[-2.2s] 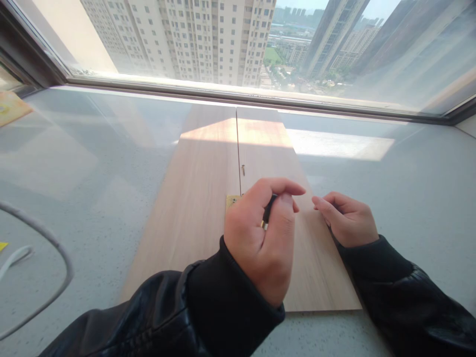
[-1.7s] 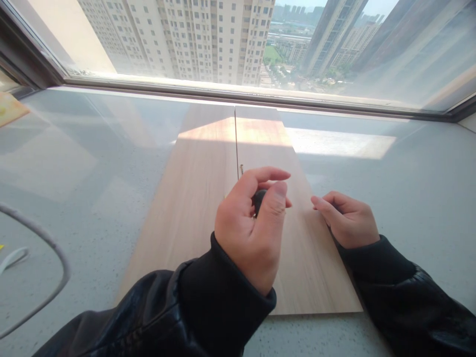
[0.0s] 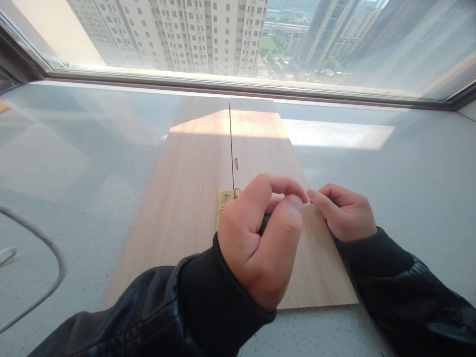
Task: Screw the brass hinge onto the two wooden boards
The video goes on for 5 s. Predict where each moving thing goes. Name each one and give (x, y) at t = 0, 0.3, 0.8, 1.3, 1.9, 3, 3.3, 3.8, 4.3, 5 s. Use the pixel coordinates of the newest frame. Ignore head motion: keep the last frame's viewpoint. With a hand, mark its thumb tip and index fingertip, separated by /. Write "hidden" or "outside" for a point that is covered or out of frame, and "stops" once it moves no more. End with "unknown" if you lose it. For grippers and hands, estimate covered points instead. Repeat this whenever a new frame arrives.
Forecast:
black-handled screwdriver: (265, 222) (256, 205) (256, 211) (264, 223) hidden (274, 223) (245, 196) (260, 214) (278, 234) (267, 210)
left hand: (299, 200)/(304, 208) (285, 192)/(297, 197) (282, 190)/(302, 198) (304, 205)/(276, 238) (290, 206)/(303, 227) (308, 205)/(312, 209) (286, 176)/(283, 195) (289, 190)/(279, 210) (318, 204)/(312, 231) (302, 193)/(305, 210)

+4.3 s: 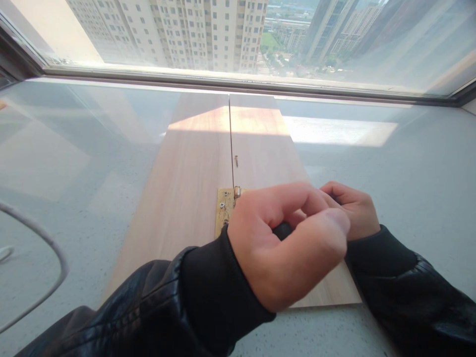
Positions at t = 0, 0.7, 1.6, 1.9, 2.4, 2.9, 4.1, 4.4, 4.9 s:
black-handled screwdriver: (282, 231) (270, 206) (244, 206) (242, 214) (252, 214) hidden (262, 223) (263, 220) (254, 223)
left hand: (324, 200)/(318, 227) (307, 188)/(310, 207) (273, 217)/(230, 214) (261, 211)/(210, 234) (270, 226)/(228, 219) (268, 222)/(241, 228) (243, 323)/(222, 353) (256, 317)/(230, 350) (271, 346)/outside
right hand: (311, 188)/(320, 207) (311, 188)/(319, 207) (309, 188)/(316, 207) (310, 189)/(317, 207) (307, 191)/(316, 210) (305, 190)/(312, 208) (292, 230)/(293, 248) (278, 217)/(292, 236) (266, 243)/(278, 252)

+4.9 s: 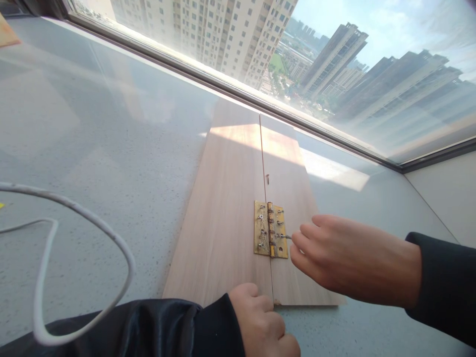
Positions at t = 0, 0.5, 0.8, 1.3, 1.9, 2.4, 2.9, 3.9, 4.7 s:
black-handled screwdriver: (292, 238) (305, 237) (307, 240) (296, 237) (308, 233) (305, 241) (304, 240) (303, 239) (298, 238)
left hand: (294, 334)/(269, 350) (292, 330)/(266, 352) (293, 339)/(267, 351) (295, 344)/(267, 355) (296, 352)/(270, 355) (296, 351)/(268, 355) (296, 354)/(269, 356) (289, 338)/(269, 356) (290, 351)/(270, 356)
right hand: (303, 256)/(315, 264) (307, 237)/(307, 253) (315, 241)/(313, 248) (310, 242)/(320, 256) (295, 219)/(309, 238) (314, 243)/(319, 254) unknown

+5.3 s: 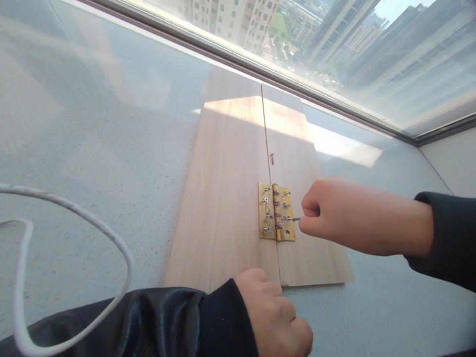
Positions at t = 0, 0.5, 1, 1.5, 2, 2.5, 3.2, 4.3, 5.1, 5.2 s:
black-handled screwdriver: (300, 219) (315, 222) (315, 220) (316, 219) (319, 221) (295, 220) (313, 219) (305, 218) stops
left hand: (298, 331)/(278, 336) (302, 326)/(279, 332) (305, 332)/(280, 336) (304, 333)/(278, 334) (306, 333)/(277, 332) (288, 319)/(274, 331) (303, 338)/(279, 334) (288, 315)/(276, 331) (308, 328)/(277, 334) (301, 327)/(277, 331)
right hand: (307, 218)/(331, 226) (321, 223)/(329, 229) unknown

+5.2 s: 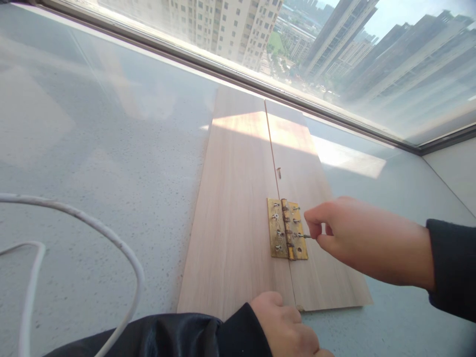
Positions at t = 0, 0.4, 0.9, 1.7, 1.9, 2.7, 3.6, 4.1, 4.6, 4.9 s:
black-handled screwdriver: (314, 237) hidden hidden (306, 237) (306, 237) (315, 239) (319, 236) (331, 240) (309, 237) (312, 237)
left hand: outside (310, 331)/outside (317, 349)/(289, 356) (284, 317)/(269, 335) (284, 309)/(275, 328) (293, 311)/(282, 339) (319, 348)/outside outside (327, 348)/outside outside
right hand: (325, 233)/(324, 245) (326, 239)/(327, 251) (330, 236)/(322, 249) (324, 248)/(322, 261) (327, 251)/(323, 265) (324, 233)/(327, 242) (319, 232)/(332, 246) (336, 237)/(341, 245) (335, 242)/(334, 258) (324, 234)/(332, 245)

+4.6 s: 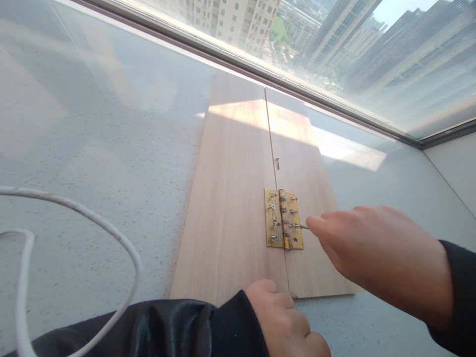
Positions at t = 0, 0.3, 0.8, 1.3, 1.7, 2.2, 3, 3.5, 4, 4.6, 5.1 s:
black-handled screwdriver: (306, 227) (309, 226) (319, 174) (299, 159) (356, 222) (333, 237) (327, 243) (328, 247) stops
small metal screw: (277, 164) (277, 164) (277, 164) (293, 171) (331, 238) (312, 239) (303, 241) stops
left hand: (319, 331)/(292, 350) (327, 341)/(290, 345) (303, 317)/(273, 326) (321, 341)/(286, 344) (297, 327)/(288, 334) (289, 313)/(286, 345) (300, 326)/(281, 345) (301, 333)/(282, 344) (293, 327)/(287, 346) (292, 324)/(283, 348) (291, 323)/(290, 355)
right hand: (333, 232)/(331, 247) (322, 224)/(330, 234) (304, 180)/(323, 182) (288, 158)/(292, 161) (333, 223)/(332, 224) (317, 233)/(319, 239) (308, 239)/(313, 245) (305, 244)/(313, 249) (308, 244)/(304, 242) (306, 243)/(302, 243) (308, 245)/(308, 247)

